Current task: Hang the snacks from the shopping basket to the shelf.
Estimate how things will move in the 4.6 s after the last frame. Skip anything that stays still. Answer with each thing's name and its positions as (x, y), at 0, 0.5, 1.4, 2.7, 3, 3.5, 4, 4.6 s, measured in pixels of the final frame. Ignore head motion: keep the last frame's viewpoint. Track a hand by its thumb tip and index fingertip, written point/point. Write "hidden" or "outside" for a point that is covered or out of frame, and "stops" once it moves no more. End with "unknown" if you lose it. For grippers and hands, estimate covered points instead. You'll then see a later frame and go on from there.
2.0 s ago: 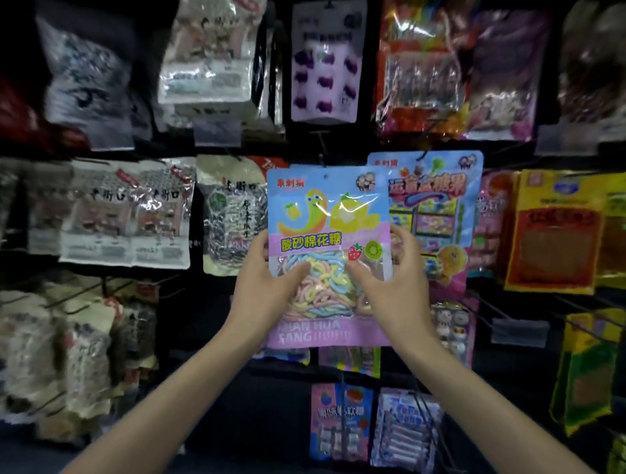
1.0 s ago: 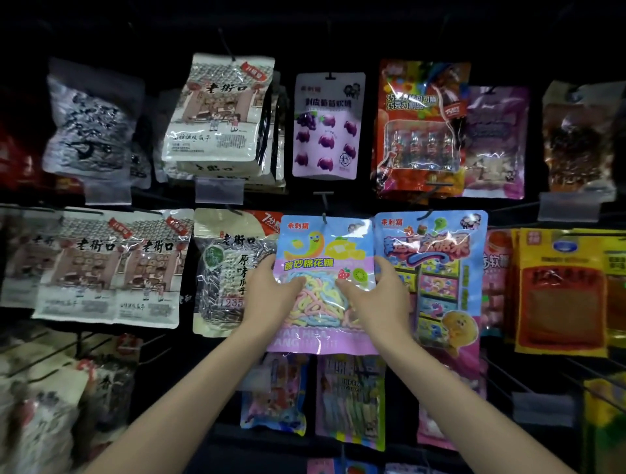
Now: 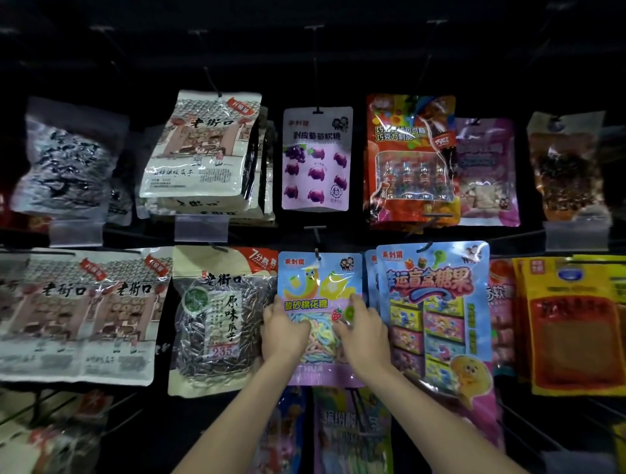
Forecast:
left hand: (303, 321)/(275, 293) (308, 350)/(298, 303) (314, 360)/(308, 328) unknown
right hand: (334, 321)/(350, 296) (348, 347)/(336, 298) (353, 370)/(334, 315) outside unknown

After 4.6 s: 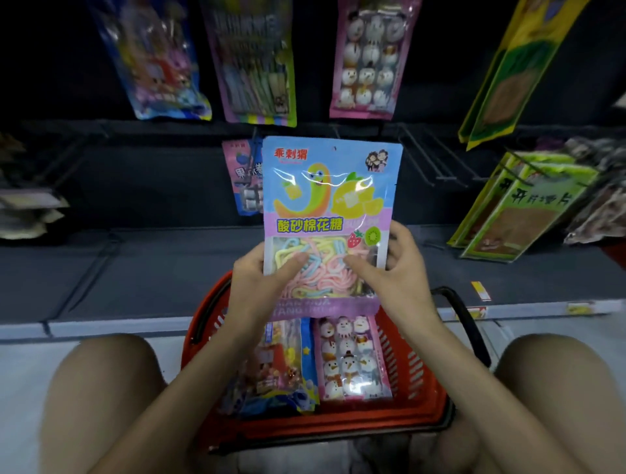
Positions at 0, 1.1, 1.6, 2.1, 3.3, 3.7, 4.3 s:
pastel blue and pink marshmallow bag: (327, 229) outside outside outside outside outside outside
left hand: (304, 259)/(298, 251) outside outside outside outside outside outside
right hand: (346, 259)/(370, 224) outside outside outside outside outside outside

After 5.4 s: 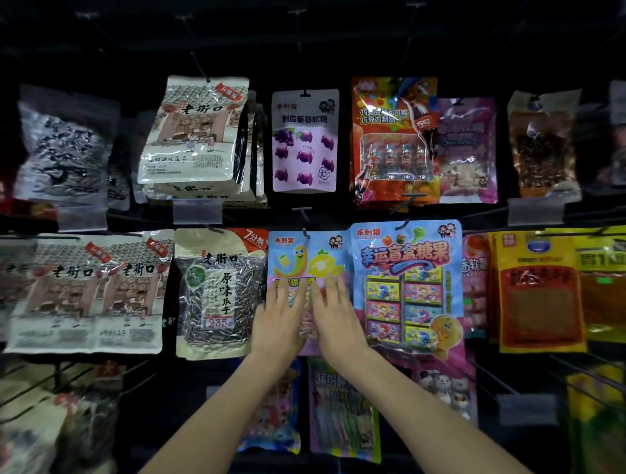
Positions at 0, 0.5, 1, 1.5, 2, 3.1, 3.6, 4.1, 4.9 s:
left hand: (308, 330)/(301, 274) (310, 361)/(299, 316) outside/(374, 434) outside outside outside outside outside outside
right hand: (319, 326)/(318, 275) (341, 351)/(332, 298) outside/(446, 430) outside outside outside outside outside outside

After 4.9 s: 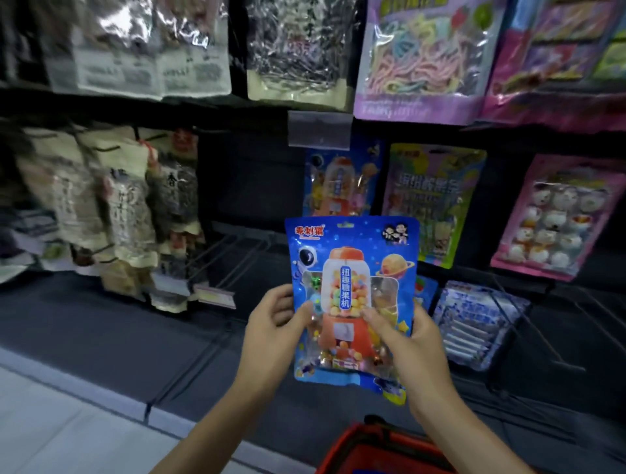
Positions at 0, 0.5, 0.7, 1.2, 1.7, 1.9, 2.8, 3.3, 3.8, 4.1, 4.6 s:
dark blue candy machine bag: (350, 305) (332, 268) (329, 249) (323, 219) (324, 216) (330, 206) (336, 198) (339, 196) stops
clear plastic price tag holder: (320, 130) (322, 129) (321, 113) (319, 101) (320, 102) (321, 102) (318, 130) stops
left hand: (311, 303)/(307, 291) (285, 148)/(298, 110) (287, 109)/(299, 103) (291, 110)/(292, 102) (290, 111)/(291, 106) (290, 111)/(289, 106) (291, 194)/(293, 179) (322, 200)/(301, 195) (322, 199)/(312, 192) (318, 202)/(303, 188) (310, 217)/(287, 199)
right hand: (366, 308)/(381, 289) (350, 271)/(371, 267) (345, 250)/(352, 237) (340, 220)/(347, 210) (338, 218)/(345, 210) (341, 209)/(347, 206) (350, 194)/(359, 198) (357, 198)/(363, 195) (355, 197)/(362, 195) (347, 200)/(362, 195) (354, 212)/(381, 200)

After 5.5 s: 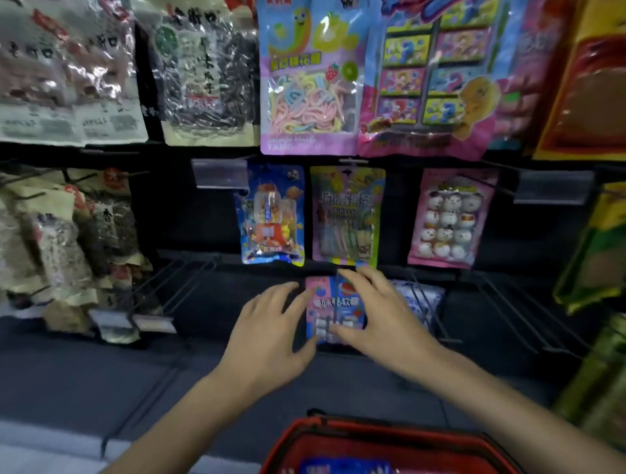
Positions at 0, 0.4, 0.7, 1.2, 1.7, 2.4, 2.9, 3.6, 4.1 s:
dark blue candy machine bag: (344, 467) (344, 467) (344, 467) outside outside outside (294, 367) (262, 311) (262, 303)
left hand: (318, 338)/(310, 290) outside/(370, 439) outside outside outside (338, 448)/(337, 436) (262, 357)/(246, 330) (200, 220)/(210, 172) (199, 166)/(212, 154)
right hand: (327, 323)/(340, 262) outside/(427, 426) outside outside outside outside/(398, 457) (311, 371)/(327, 336) (283, 308)/(291, 293) (278, 302)/(291, 282)

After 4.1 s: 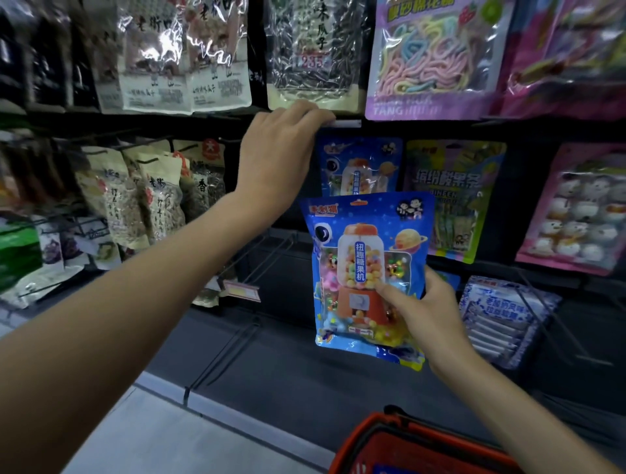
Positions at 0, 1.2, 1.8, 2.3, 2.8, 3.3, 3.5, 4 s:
dark blue candy machine bag: (368, 277) (337, 221) (335, 227) (332, 225) (334, 221) (344, 209) (349, 202) (354, 195)
clear plastic price tag holder: (335, 123) (333, 108) stops
left hand: (312, 121)/(323, 110) (320, 113)/(314, 106) (320, 114)/(311, 110) (318, 114)/(310, 112) stops
right hand: (377, 279)/(389, 260) (351, 222)/(360, 213) (349, 231)/(357, 224) (346, 223)/(369, 208) (348, 220)/(358, 209) (353, 210)/(365, 202) (358, 204)/(366, 202) (363, 198)/(374, 197)

